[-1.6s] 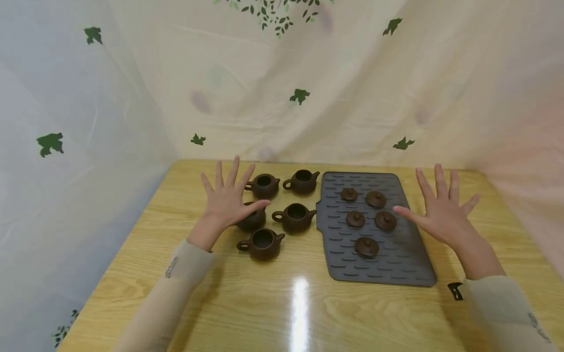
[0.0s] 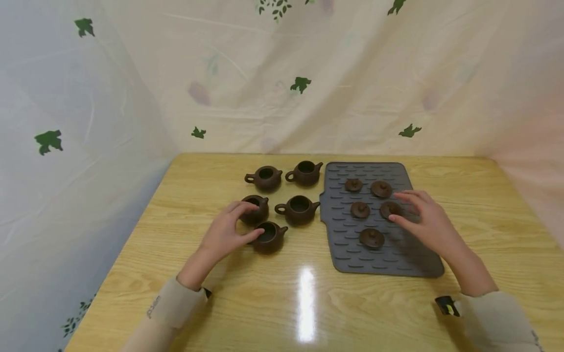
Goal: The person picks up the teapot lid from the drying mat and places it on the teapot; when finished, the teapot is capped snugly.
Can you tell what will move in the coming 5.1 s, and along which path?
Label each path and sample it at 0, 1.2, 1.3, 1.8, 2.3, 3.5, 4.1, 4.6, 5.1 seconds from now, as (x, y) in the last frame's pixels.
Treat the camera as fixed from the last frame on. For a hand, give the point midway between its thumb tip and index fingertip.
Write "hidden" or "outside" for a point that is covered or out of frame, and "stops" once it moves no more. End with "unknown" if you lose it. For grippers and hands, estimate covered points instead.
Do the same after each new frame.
brown clay teapot lid: (371, 238) (371, 238) (371, 238) (371, 238) (369, 236) (348, 232) (337, 230) (322, 228) (302, 227)
left hand: (262, 220) (262, 233) (261, 234) (254, 236) (259, 234) (261, 234) stops
right hand: (392, 206) (374, 231) (373, 233) (374, 235) (372, 233) (351, 228) (338, 226) (323, 225) (303, 224)

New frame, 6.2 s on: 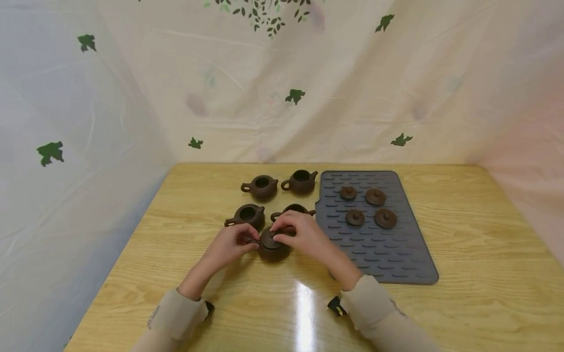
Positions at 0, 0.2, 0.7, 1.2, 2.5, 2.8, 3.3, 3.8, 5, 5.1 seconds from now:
left hand: (260, 243) (260, 243) (260, 242) (259, 239) (262, 231) (265, 228) (268, 224) (273, 221) (284, 217) (284, 216)
right hand: (273, 235) (272, 236) (272, 236) (275, 235) (295, 230) (300, 228) (308, 224) (314, 221) (334, 211) (336, 211)

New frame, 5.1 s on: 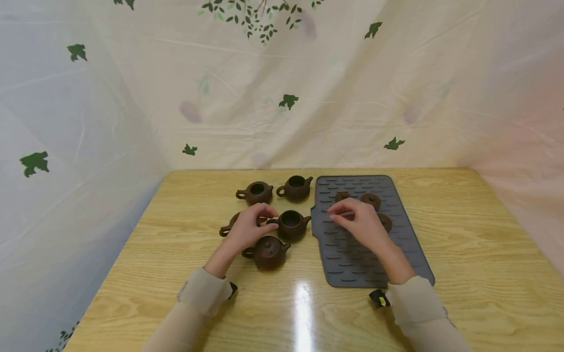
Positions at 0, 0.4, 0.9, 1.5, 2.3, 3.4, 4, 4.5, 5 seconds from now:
brown clay teapot lid: (384, 223) (384, 223) (384, 223) (384, 223) (380, 222) (362, 216) (349, 211) (337, 208) (321, 210)
right hand: (330, 215) (341, 210) (357, 208) (378, 211) (380, 219) (363, 212) (351, 208) (338, 206) (322, 207)

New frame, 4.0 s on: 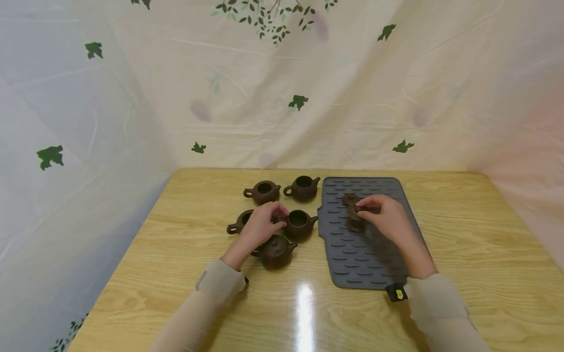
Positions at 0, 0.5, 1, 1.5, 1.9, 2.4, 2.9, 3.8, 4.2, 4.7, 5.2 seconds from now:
brown clay teapot lid: (356, 212) (344, 209) (328, 210) (313, 212) (304, 215) (298, 218) stops
right hand: (358, 209) (345, 207) (329, 207) (314, 210) (305, 212) (299, 215) (298, 217) (297, 216) (297, 215) (302, 212) (315, 210)

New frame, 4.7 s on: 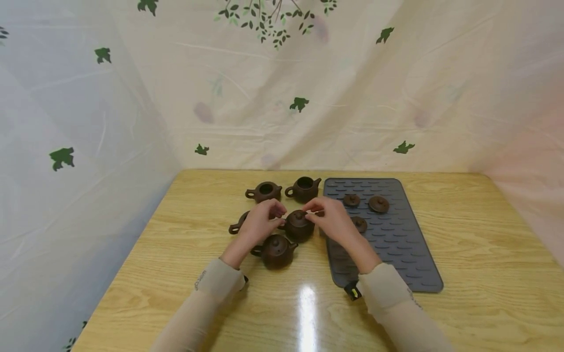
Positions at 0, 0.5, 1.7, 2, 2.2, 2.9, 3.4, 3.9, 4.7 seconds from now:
small brown clay teapot lid: (359, 225) (359, 225) (359, 225) (359, 225) (359, 225) (359, 225) (357, 225) (354, 224) (345, 215)
left hand: (286, 217) (282, 215) (265, 214) (260, 215) (257, 215) (248, 219) (244, 220) (244, 221) (248, 220)
right hand: (304, 213) (316, 211) (354, 211) (360, 214) (360, 216) (358, 222) (358, 223) (355, 221) (346, 214)

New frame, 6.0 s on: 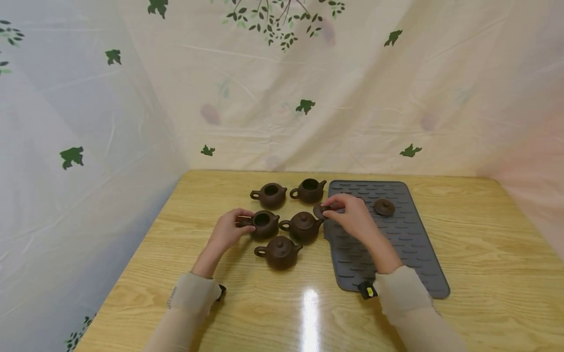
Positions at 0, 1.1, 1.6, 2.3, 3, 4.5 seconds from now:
small brown clay teapot lid: (322, 209) (282, 209) (263, 217) stops
left hand: (255, 221) (255, 221) (254, 221) (254, 221) (249, 199) (259, 197)
right hand: (323, 209) (282, 208) (263, 215) (260, 218) (280, 206) (330, 193)

